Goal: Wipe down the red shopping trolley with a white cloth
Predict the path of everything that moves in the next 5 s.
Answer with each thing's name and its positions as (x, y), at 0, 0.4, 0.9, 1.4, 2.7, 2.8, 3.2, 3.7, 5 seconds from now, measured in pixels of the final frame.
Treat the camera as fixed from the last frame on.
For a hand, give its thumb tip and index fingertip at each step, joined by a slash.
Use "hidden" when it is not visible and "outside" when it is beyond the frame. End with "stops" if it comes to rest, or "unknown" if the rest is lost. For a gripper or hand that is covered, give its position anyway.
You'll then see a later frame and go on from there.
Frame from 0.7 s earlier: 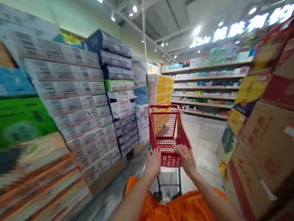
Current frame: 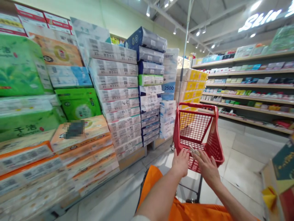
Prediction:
white cloth: (195, 152) (202, 156) (182, 147) (191, 155) (215, 167) (212, 170) (195, 149) (192, 149) (194, 151)
left hand: (186, 169)/(189, 153) (200, 160)/(203, 155) (176, 160)/(176, 157) (181, 165)/(183, 160) (200, 175)/(204, 169) (200, 174)/(204, 168) (184, 157)/(187, 147) (187, 161)/(190, 150) (187, 165)/(192, 154)
right hand: (202, 161)/(193, 154) (206, 158)/(203, 150) (185, 154)/(179, 148) (194, 167)/(187, 160) (220, 177)/(214, 165) (220, 180)/(214, 168) (201, 154)/(195, 146) (199, 158)/(192, 150) (203, 161)/(196, 151)

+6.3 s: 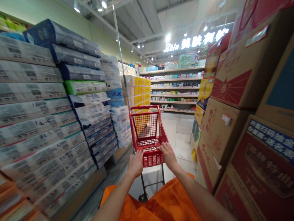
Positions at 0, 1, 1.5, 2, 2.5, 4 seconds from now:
white cloth: (159, 147) (164, 144) (169, 150) (170, 151) (153, 160) (165, 147)
left hand: (139, 164)/(143, 152) (139, 163)/(142, 152) (138, 164)/(142, 152) (138, 164)/(141, 152) (154, 162)/(158, 163) (151, 168)/(152, 162)
right hand: (162, 151)/(157, 146) (167, 151)/(162, 144) (173, 156)/(169, 148) (172, 157)/(170, 149) (154, 172)/(153, 160) (167, 156)/(161, 152)

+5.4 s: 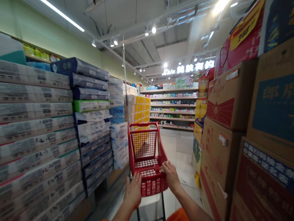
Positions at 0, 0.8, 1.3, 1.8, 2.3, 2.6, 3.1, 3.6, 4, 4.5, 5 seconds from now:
red shopping trolley: (147, 163) (147, 162) (147, 160) (150, 161) (147, 166) (146, 169) (147, 165) (145, 167) (143, 167) (146, 162) (144, 168)
white cloth: (163, 168) (161, 172) (156, 173) (175, 166) (161, 172) (174, 168) (180, 161) (152, 168) (155, 167) (153, 164) (148, 164)
left hand: (137, 194)/(141, 176) (138, 195)/(141, 177) (142, 193)/(143, 177) (168, 191)/(168, 174) (145, 182)/(148, 165) (135, 178)/(139, 162) (131, 176)/(135, 161) (131, 177)/(135, 162) (132, 177)/(136, 162) (132, 178)/(136, 162) (134, 177)/(137, 161)
right hand: (164, 171)/(159, 165) (162, 175)/(157, 168) (160, 177)/(155, 172) (178, 165)/(173, 163) (169, 177)/(161, 170) (180, 173)/(175, 165) (186, 167)/(182, 159) (159, 172)/(151, 165) (161, 170)/(156, 164) (157, 170)/(152, 164) (156, 171)/(149, 163)

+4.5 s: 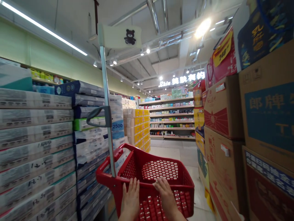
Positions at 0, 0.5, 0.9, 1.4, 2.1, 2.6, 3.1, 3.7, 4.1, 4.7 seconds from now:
red shopping trolley: (149, 181) (148, 189) stops
white cloth: (157, 183) (152, 184) (145, 183) (124, 178) (132, 183) (138, 183) (132, 182) (140, 184) (134, 182) (139, 184)
left hand: (134, 202)/(138, 181) (137, 202)/(139, 181) (140, 199)/(141, 179) (120, 184)/(128, 178) (130, 189)/(136, 182) (135, 189)/(140, 182) (128, 189)/(135, 181) (135, 190)/(142, 183) (129, 190)/(136, 181) (134, 191)/(141, 184)
right hand: (163, 189)/(156, 183) (161, 191)/(152, 182) (148, 184)/(147, 175) (157, 193)/(156, 183) (156, 195)/(154, 185) (158, 197)/(154, 185) (159, 198)/(155, 186) (161, 198)/(156, 186) stops

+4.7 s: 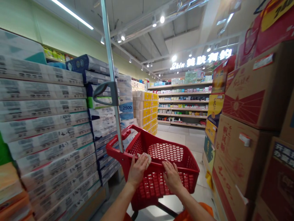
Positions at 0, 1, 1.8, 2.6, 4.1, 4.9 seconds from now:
white cloth: (147, 158) (157, 161) (144, 158) (173, 162) (188, 164) (152, 159)
left hand: (142, 163)/(148, 158) (154, 164)/(159, 160) (137, 170)/(141, 156) (140, 171)/(141, 155) (141, 171)/(143, 156) (131, 168)/(134, 153)
right hand: (166, 173)/(162, 162) (168, 172)/(163, 163) (146, 161)/(143, 156) (177, 167)/(171, 160) (193, 173)/(186, 164) (158, 162)/(151, 156)

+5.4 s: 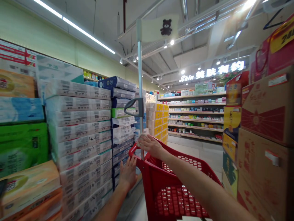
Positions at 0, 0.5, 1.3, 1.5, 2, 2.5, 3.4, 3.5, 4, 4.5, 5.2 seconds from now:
red shopping trolley: (175, 179) (175, 179) (175, 177) (175, 177) (175, 177) (181, 180) (173, 175) (173, 175) (171, 172) (173, 173) (175, 172)
white cloth: (143, 136) (141, 147) (146, 173) (149, 171) (160, 185) (171, 194) (199, 199) (206, 186) (222, 192) (200, 192) (179, 176)
left hand: (133, 176)/(137, 158) (134, 174)/(137, 158) (133, 194)/(136, 177) (138, 192)/(141, 175) (148, 198)/(149, 180) (166, 201)/(163, 182) (189, 208)/(189, 190) unknown
right hand: (143, 148)/(138, 147) (143, 149)/(138, 148) (146, 184)/(141, 181) (148, 183)/(144, 178) (160, 192)/(155, 188) (175, 200)/(166, 197) (201, 205)/(193, 199) (208, 200)/(200, 191) (228, 206)/(216, 194) (200, 201)/(193, 196) (181, 190)/(176, 183)

